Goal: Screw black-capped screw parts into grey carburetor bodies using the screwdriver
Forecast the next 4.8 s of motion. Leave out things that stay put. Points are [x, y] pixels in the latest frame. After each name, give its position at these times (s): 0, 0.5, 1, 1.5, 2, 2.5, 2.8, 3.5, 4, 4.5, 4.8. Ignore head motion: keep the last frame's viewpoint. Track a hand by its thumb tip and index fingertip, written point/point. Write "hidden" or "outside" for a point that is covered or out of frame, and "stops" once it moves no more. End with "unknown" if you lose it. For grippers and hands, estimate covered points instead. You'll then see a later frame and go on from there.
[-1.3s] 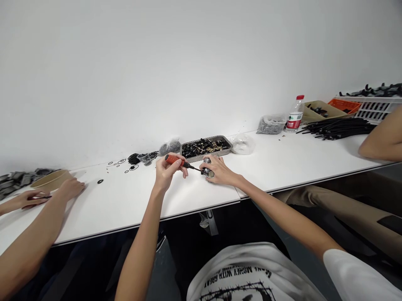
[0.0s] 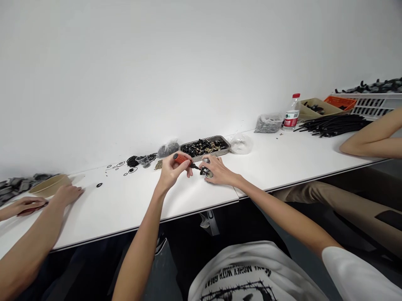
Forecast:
red-handled screwdriver: [186, 161] [206, 157] [204, 156] [205, 153] [209, 154] [205, 153] [206, 151] stops
left hand: [191, 161]/[192, 160] [208, 160]/[219, 153] [210, 159]/[215, 150] [209, 153]/[214, 143] [210, 152]/[215, 146] [210, 154]/[213, 151] [209, 152]/[213, 145] [212, 153]/[215, 147] [212, 149]/[216, 145] [215, 151]/[217, 144] [209, 145]/[214, 141]
right hand: [206, 176]/[200, 169] [205, 177]/[200, 163] [206, 177]/[200, 165] [206, 177]/[200, 166] [206, 176]/[201, 165] [205, 177]/[200, 162] [209, 179]/[201, 160] [210, 170]/[201, 158] stops

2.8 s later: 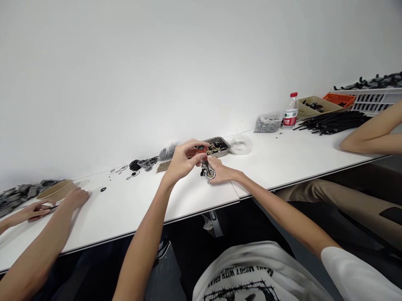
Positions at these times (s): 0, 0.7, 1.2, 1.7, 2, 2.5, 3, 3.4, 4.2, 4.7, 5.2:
right hand: [209, 180]/[201, 163] [210, 172]/[201, 160] stops

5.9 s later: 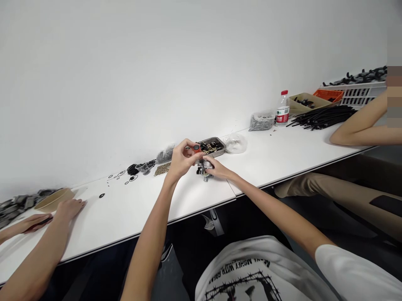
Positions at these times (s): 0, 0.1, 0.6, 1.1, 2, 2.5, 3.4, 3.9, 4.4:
red-handled screwdriver: [198, 151] [196, 152] [198, 154] [193, 153] [201, 151] [195, 152] [197, 151] [195, 151] [173, 163]
left hand: [205, 153]/[196, 149] [204, 154]/[196, 149] [200, 154]/[201, 149] [197, 152]/[197, 149] [205, 151]/[200, 148] [200, 149]/[197, 147] [198, 147]/[200, 145] [196, 146]/[192, 143] [166, 157]/[166, 158]
right hand: [207, 170]/[199, 158] [207, 170]/[198, 158] [207, 170]/[198, 158] [207, 169]/[199, 158] [208, 169]/[200, 158] [208, 169]/[200, 158] [208, 169]/[200, 158] [208, 169]/[200, 158] [203, 172]/[203, 168]

